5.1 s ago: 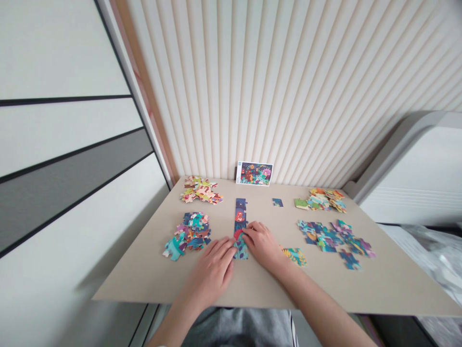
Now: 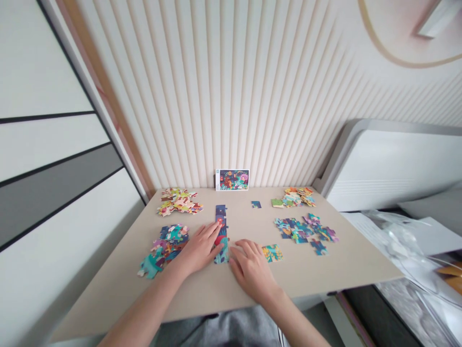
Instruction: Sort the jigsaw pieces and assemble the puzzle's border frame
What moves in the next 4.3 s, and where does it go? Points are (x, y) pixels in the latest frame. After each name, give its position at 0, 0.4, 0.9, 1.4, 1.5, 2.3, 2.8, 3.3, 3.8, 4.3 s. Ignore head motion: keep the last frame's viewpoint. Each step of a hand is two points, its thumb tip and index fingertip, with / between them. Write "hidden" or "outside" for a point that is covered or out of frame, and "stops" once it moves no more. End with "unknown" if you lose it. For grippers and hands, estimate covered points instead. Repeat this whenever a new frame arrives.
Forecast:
left hand: (222, 245)/(223, 227) (222, 245)/(224, 229) (221, 278)/(227, 260) stops
right hand: (234, 261)/(229, 252) (282, 264)/(278, 256) (277, 268)/(271, 260) (285, 267)/(276, 259) (293, 260)/(285, 253) (321, 237)/(326, 231) (315, 237)/(320, 226) (311, 238)/(315, 225) stops

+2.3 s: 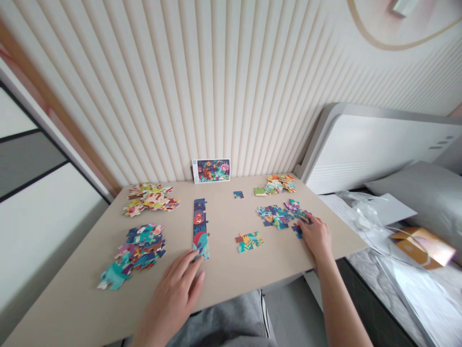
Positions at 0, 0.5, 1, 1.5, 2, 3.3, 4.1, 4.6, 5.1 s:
blue puzzle piece with yellow fish: hidden hidden hidden (280, 223) (280, 223) (279, 225) (251, 228) stops
left hand: (200, 276)/(204, 257) (201, 275)/(206, 256) (200, 276)/(205, 256) (199, 275)/(206, 257) (199, 275)/(206, 256) (200, 275)/(205, 257) (200, 275)/(205, 257) (200, 275)/(205, 256) (210, 259)/(213, 251)
right hand: (300, 220)/(304, 214) (295, 221)/(299, 210) (291, 223)/(295, 210) (290, 223)/(294, 209) (290, 224)/(292, 210) (275, 230)/(272, 216) (299, 216)/(300, 208) (302, 216)/(303, 206) (304, 211)/(306, 200)

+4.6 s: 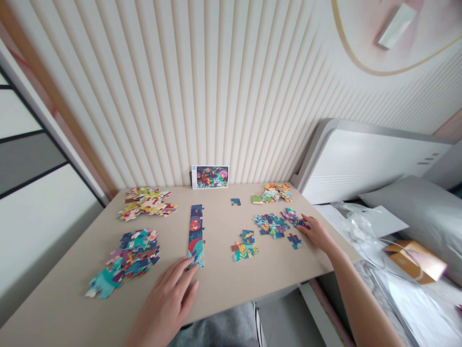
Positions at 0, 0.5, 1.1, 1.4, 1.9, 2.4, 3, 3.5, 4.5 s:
blue puzzle piece with yellow fish: (248, 236) (248, 236) (248, 236) (242, 231) (216, 209) (218, 211) (218, 210) (220, 210) (223, 206)
navy and teal edge puzzle piece: (303, 224) (304, 219) (302, 216) (274, 202) (230, 208) (230, 211) (225, 209) (228, 209) (231, 205)
left hand: (194, 284)/(200, 264) (205, 268)/(208, 260) (250, 246)/(248, 233) (243, 238)/(242, 228) (215, 208)/(217, 206) (218, 214)/(218, 209) (217, 214)/(218, 209) (218, 216)/(224, 214) (220, 217)/(225, 209)
right hand: (298, 225)/(299, 216) (300, 220)/(302, 210) (306, 215)/(307, 211) (272, 204)/(272, 198) (229, 212)/(226, 206) (231, 218)/(227, 206) (229, 216)/(221, 212) (239, 208)/(233, 205) (241, 207)/(236, 201)

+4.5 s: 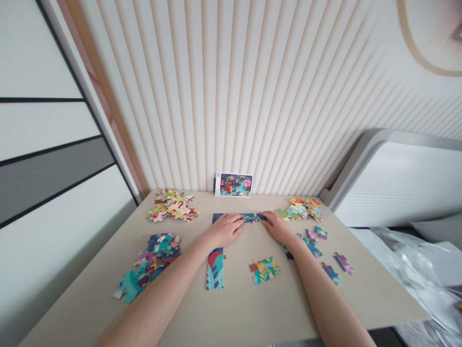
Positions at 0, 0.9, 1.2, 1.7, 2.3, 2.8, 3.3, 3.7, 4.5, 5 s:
left hand: (242, 229)/(247, 222) (243, 231)/(249, 223) (242, 231)/(248, 223) (242, 231)/(249, 223) (234, 226)/(238, 221) (220, 252)/(222, 236) stops
right hand: (264, 221)/(258, 213) (260, 222)/(256, 219) (260, 222)/(255, 220) (259, 221)/(255, 218) (259, 224)/(253, 219) (260, 224)/(254, 219) (259, 225)/(252, 220) (315, 222)/(311, 217) (327, 228)/(331, 226) (321, 228)/(327, 220)

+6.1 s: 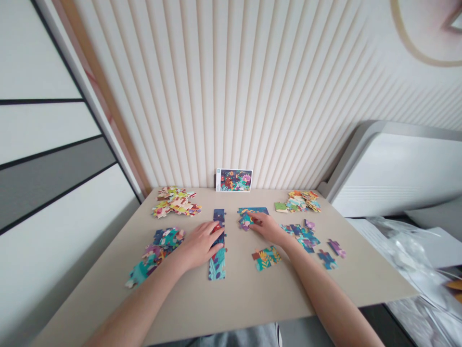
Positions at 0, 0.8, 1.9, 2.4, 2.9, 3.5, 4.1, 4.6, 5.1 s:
teal and pink floral puzzle piece: (246, 222) (263, 225) (253, 229) (249, 232) stops
teal leafy puzzle piece: hidden hidden hidden hidden hidden (304, 242) (302, 242) (317, 245) (329, 246)
right hand: (249, 226)/(245, 213) (268, 222)/(261, 213) (258, 227)/(252, 223) (262, 241)/(257, 234) (268, 275)/(260, 261) (314, 270)/(312, 253) (305, 260)/(300, 246) (318, 251)/(317, 241) (326, 246)/(324, 239)

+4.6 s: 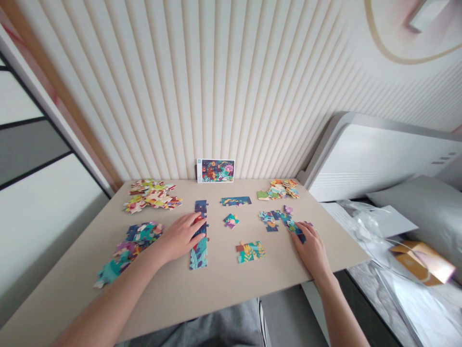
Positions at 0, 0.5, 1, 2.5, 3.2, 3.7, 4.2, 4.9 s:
teal leafy puzzle piece: (294, 227) (305, 227) (305, 224) (307, 223) (308, 224) (315, 223) (317, 222) (315, 219)
right hand: (294, 232)/(294, 224) (302, 227)/(301, 222) (296, 231)/(300, 224) (304, 229)/(307, 226) (307, 228)/(313, 229) (323, 219)/(328, 220) (320, 224)/(322, 223) (313, 228)/(309, 225)

